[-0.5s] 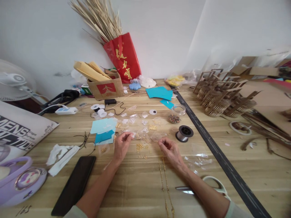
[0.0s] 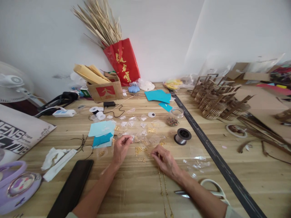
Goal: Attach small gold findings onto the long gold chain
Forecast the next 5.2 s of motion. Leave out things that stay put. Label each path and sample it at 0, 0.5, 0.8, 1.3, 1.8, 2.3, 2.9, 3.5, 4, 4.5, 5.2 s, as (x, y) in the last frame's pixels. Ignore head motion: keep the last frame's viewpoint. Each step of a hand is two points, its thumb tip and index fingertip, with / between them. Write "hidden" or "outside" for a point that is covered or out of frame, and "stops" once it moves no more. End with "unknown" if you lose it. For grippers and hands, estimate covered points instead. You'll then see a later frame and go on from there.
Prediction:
left hand: (132, 138)/(132, 139) (135, 139)/(135, 141) (143, 145)/(144, 147) (157, 146)/(157, 150) (159, 147)/(158, 150) (159, 147)/(158, 150) (160, 147)/(158, 151) (151, 156)/(149, 156) (149, 159)/(147, 158) stops
right hand: (153, 155)/(152, 158) (149, 163)/(148, 166) (151, 161)/(150, 163) (160, 145)/(160, 149) (162, 143)/(163, 147) (162, 144)/(162, 148) (161, 145)/(162, 148) (158, 151)/(158, 154) (155, 159)/(154, 161) (155, 160)/(154, 162) (155, 162)/(152, 163)

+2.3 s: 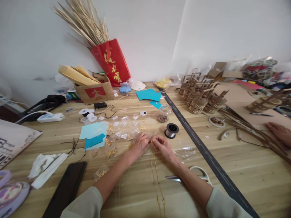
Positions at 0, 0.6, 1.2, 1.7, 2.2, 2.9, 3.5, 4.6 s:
left hand: (151, 142)/(150, 145) (151, 142)/(150, 146) (143, 151)/(141, 151) (141, 153)/(139, 153) (140, 153)/(139, 155) (140, 153)/(139, 154) (140, 154)/(139, 154) (140, 151)/(137, 153)
right hand: (153, 139)/(153, 143) (152, 140)/(153, 143) (149, 146)/(149, 148) (147, 153)/(146, 155) (147, 154)/(146, 156) (146, 156)/(144, 157) (147, 156)/(145, 157) (148, 152)/(147, 153)

